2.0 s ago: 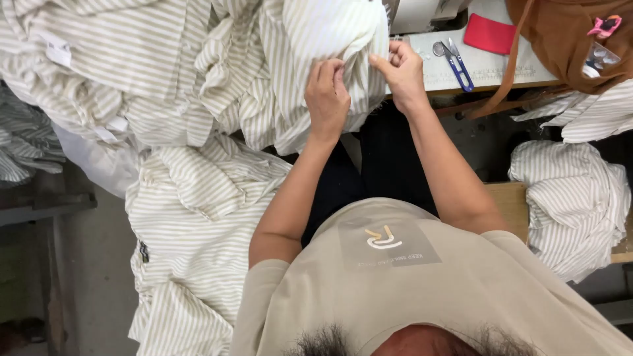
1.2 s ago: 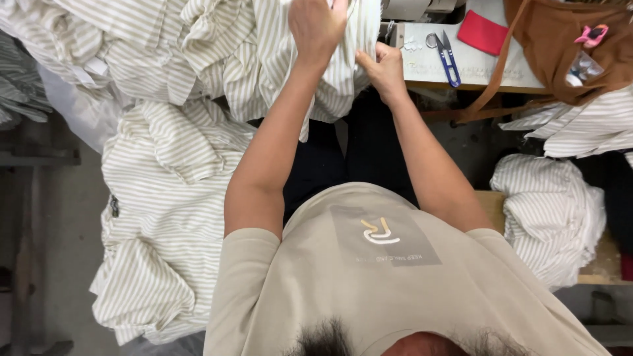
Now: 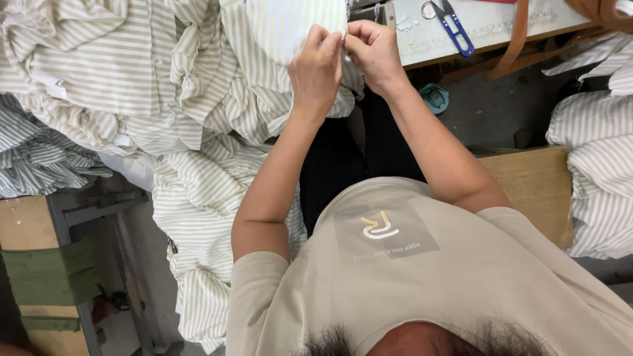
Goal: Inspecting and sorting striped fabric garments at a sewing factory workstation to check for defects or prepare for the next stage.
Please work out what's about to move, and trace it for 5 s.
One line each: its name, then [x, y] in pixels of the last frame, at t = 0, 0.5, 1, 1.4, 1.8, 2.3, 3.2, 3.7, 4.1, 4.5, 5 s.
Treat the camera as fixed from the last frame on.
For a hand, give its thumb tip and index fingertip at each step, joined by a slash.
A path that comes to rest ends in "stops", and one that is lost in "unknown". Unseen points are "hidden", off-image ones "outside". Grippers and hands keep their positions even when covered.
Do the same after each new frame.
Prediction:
left hand: [340, 40]/[338, 41] [341, 42]/[337, 48] [332, 26]/[337, 9] [327, 19]/[334, 16] [331, 13]/[336, 7] [269, 67]/[243, 49] [238, 27]/[231, 23] [268, 24]/[256, 9] [280, 31]/[275, 23] [286, 49]/[292, 46] [294, 26]/[303, 6]
right hand: [342, 41]/[340, 45] [336, 27]/[344, 43] [342, 36]/[342, 47] [338, 18]/[344, 33] [341, 8]/[342, 21] [340, 89]/[341, 78] [329, 43]/[336, 60] [334, 10]/[339, 27] [346, 14]/[347, 25] [349, 17]/[350, 28] [344, 20]/[346, 31]

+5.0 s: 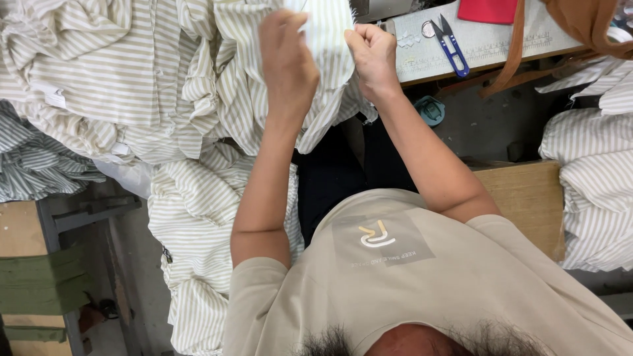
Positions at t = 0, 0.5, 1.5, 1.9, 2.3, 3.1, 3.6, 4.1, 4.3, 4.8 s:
left hand: [297, 40]/[306, 22] [327, 29]/[338, 23] [290, 24]/outside [269, 20]/[286, 21] [319, 2]/outside [309, 12]/[308, 9] [295, 10]/[291, 13] outside outside [320, 26]/[314, 29]
right hand: [345, 34]/[347, 46] [340, 26]/[345, 37] [339, 27]/[344, 42] [342, 24]/[346, 41] [343, 23]/[342, 36] [344, 23]/[344, 36] [344, 22]/[345, 37] [345, 21]/[349, 39] [345, 22]/[350, 40] [340, 37]/[341, 33]

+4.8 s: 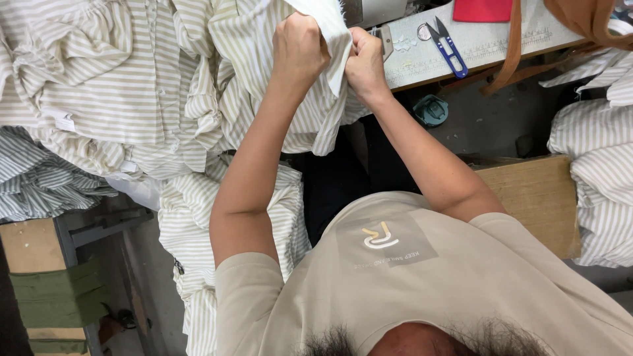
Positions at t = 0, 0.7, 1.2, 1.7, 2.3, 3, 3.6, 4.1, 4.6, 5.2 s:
beige and white striped shirt: [282, 69] [286, 68] [276, 68] [281, 68] [278, 70] [277, 68] [277, 62] [278, 62] [280, 70] [289, 87]
left hand: [313, 39]/[307, 42] [308, 53]/[301, 42] [330, 27]/[343, 12] [323, 32]/[328, 32] [322, 37]/[330, 20] [322, 36]/[329, 15] [326, 36]/[328, 30] [323, 33]/[325, 25] [334, 58]/[323, 67] [320, 83]/[323, 86]
right hand: [333, 49]/[333, 45] [338, 29]/[335, 45] [338, 32]/[340, 51] [337, 36]/[345, 54] [337, 41]/[340, 56] [336, 41]/[338, 54] [330, 49]/[333, 48] [335, 52]/[345, 63] [333, 58]/[347, 72] [349, 70]/[349, 62]

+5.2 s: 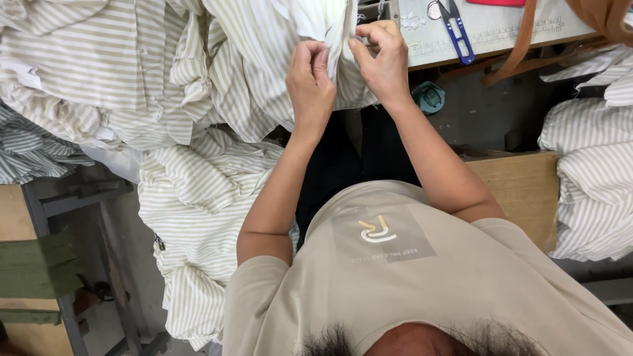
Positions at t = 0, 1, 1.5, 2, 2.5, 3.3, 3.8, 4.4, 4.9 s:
beige and white striped shirt: [287, 54] [279, 46] [290, 80] [307, 99] [316, 108] [312, 113] [307, 97] [285, 68] [300, 58]
left hand: [322, 52]/[325, 56] [338, 52]/[342, 62] [344, 116]/[338, 126] [358, 141]/[366, 146] [370, 148]/[379, 147] [367, 151]/[376, 149] [344, 144]/[351, 143] [341, 143]/[346, 147] [331, 143]/[341, 149]
right hand: [352, 41]/[354, 32] [331, 50]/[323, 40] [345, 106]/[347, 106] [370, 130]/[373, 131] [378, 148]/[379, 146] [381, 150]/[375, 143] [370, 136]/[361, 124] [335, 55]/[329, 58] [367, 52]/[362, 46]

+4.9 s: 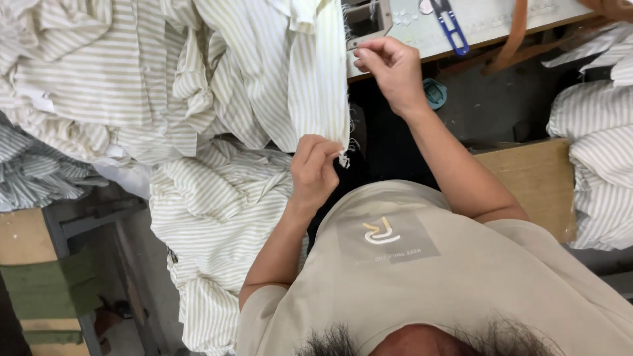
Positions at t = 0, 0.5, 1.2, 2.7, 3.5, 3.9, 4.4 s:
beige and white striped shirt: [292, 64] [275, 58] [290, 65] [286, 67] [268, 40] [266, 36] [261, 35]
left hand: [328, 144]/[338, 149] [258, 132]/[261, 138] [336, 142]/[351, 152] [339, 141]/[348, 151] [308, 19]/[320, 21] [311, 20]/[323, 22] [313, 16]/[322, 19]
right hand: [357, 54]/[352, 49] [327, 41]/[333, 38] [346, 32]/[334, 26] [333, 45]/[337, 42] [331, 49]/[334, 56] [332, 51]/[329, 45] [326, 38]/[318, 18]

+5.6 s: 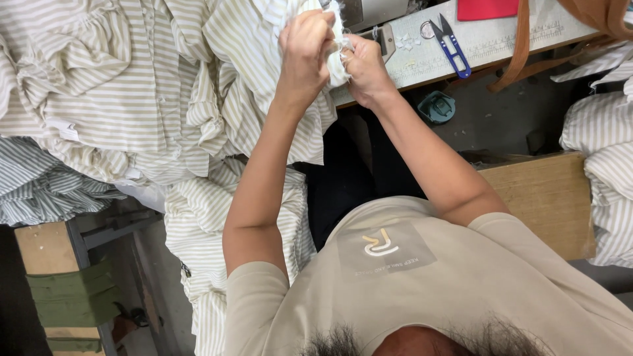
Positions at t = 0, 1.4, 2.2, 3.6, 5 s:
beige and white striped shirt: [269, 61] [246, 42] [273, 74] [260, 60] [267, 64]
left hand: [322, 48]/[329, 41] outside [338, 121]/[344, 125] [312, 37]/[313, 14] [334, 40]/[331, 53]
right hand: [329, 54]/[327, 51] [349, 11]/[341, 17] [324, 48]/[319, 37] [328, 55]/[318, 56] [335, 32]/[340, 53]

